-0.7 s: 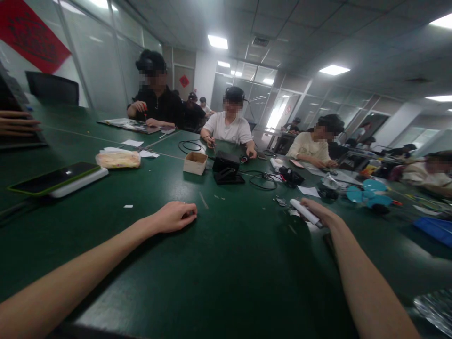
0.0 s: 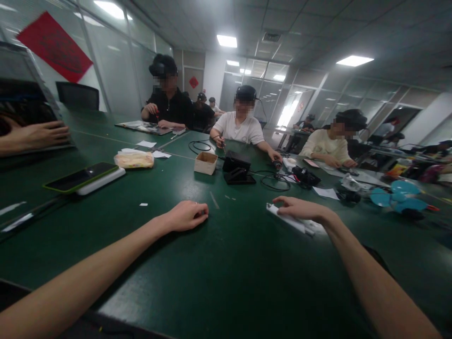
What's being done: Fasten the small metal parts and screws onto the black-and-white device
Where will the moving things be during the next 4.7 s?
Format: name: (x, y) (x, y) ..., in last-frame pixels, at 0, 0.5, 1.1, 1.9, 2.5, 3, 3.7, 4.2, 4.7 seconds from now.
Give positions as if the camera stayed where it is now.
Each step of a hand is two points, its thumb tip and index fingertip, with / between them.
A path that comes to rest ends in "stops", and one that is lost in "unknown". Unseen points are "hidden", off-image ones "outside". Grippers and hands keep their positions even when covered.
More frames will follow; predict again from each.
black-and-white device: (290, 219) (246, 258) (221, 255) (220, 255) (215, 249) stops
pile of small metal parts: (294, 204) (294, 204) (294, 204) (296, 205) (280, 198) (268, 216) (263, 221) stops
left hand: (206, 217)/(205, 218) (220, 245)/(216, 239) (211, 228)/(214, 227) (215, 225)/(216, 227) (217, 223)/(218, 225) (215, 224)/(216, 225) stops
right hand: (278, 212)/(273, 205) (230, 244)/(232, 235) (229, 230)/(226, 232) (306, 202)/(320, 208) (276, 199)/(278, 195) (259, 215)/(260, 207) (279, 214)/(277, 208) (277, 214)/(274, 213) (271, 223)/(272, 225)

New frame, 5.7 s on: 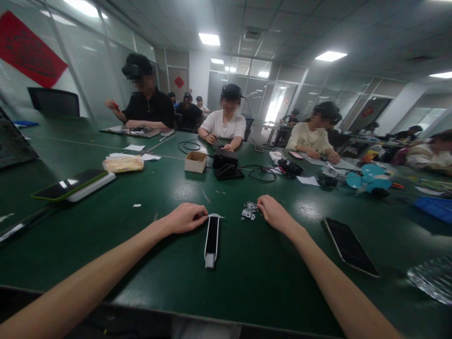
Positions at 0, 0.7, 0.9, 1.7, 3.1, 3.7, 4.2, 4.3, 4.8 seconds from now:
black-and-white device: (212, 240) (215, 242) (215, 243) (214, 243) (218, 241) (218, 245) stops
right hand: (259, 205)/(256, 208) (228, 220)/(224, 219) (227, 221)/(223, 221) (225, 221)/(225, 222) (226, 220)/(223, 220) (225, 221)/(224, 224) (225, 222)/(227, 227) (225, 222)/(228, 227) (228, 222)/(228, 222)

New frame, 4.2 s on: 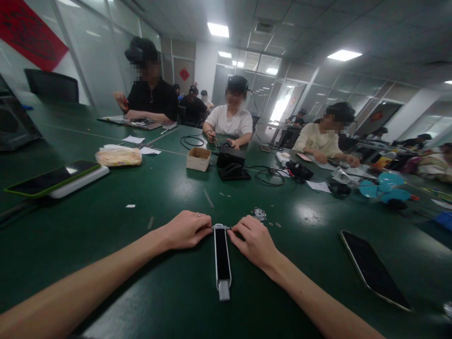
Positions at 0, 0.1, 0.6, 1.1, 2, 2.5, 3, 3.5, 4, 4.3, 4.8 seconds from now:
right hand: (230, 231)/(232, 236) (230, 231)/(233, 236) (234, 230)/(233, 231) (230, 231)/(227, 230) (229, 232)/(227, 229) (229, 232)/(228, 230) (270, 218)/(269, 219) (265, 221)/(264, 224) (240, 231)/(235, 229) stops

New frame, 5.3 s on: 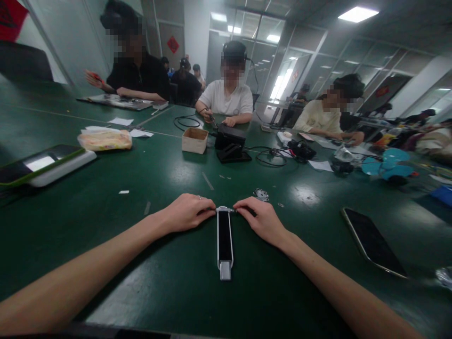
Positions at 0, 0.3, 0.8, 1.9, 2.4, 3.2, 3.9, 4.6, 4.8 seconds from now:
right hand: (239, 209)/(233, 209) (237, 213)/(233, 210) (233, 214)/(227, 208) (233, 214)/(226, 209) (231, 215)/(227, 210) (242, 209)/(236, 200) (280, 203)/(272, 201) (277, 200)/(274, 202) (276, 198)/(274, 202)

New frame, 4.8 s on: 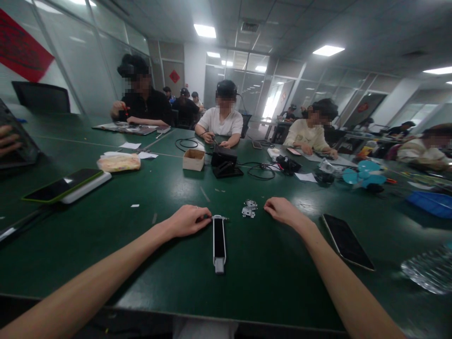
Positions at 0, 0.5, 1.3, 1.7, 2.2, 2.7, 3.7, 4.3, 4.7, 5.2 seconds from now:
left hand: (210, 221)/(211, 220) (210, 222)/(211, 220) (217, 222)/(220, 222) (203, 216)/(203, 215) (205, 220)/(205, 219) (207, 222)/(206, 221) (205, 222)/(206, 220) (208, 222)/(209, 218) (209, 218)/(208, 215) (210, 221)/(211, 219)
right hand: (266, 208)/(265, 212) (257, 202)/(258, 205) (225, 223)/(222, 227) (231, 215)/(230, 220) (228, 220)/(228, 223) stops

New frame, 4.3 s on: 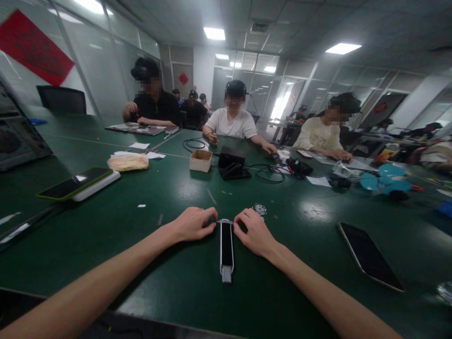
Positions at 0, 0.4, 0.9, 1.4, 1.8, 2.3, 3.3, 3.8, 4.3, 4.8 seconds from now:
right hand: (235, 223)/(235, 226) (235, 222)/(235, 225) (235, 223)/(235, 225) (242, 219)/(241, 221) (281, 213)/(279, 214) (278, 214)/(277, 217) (275, 212)/(276, 216) (267, 206)/(268, 210) (240, 220)/(238, 222) (238, 224)/(238, 225)

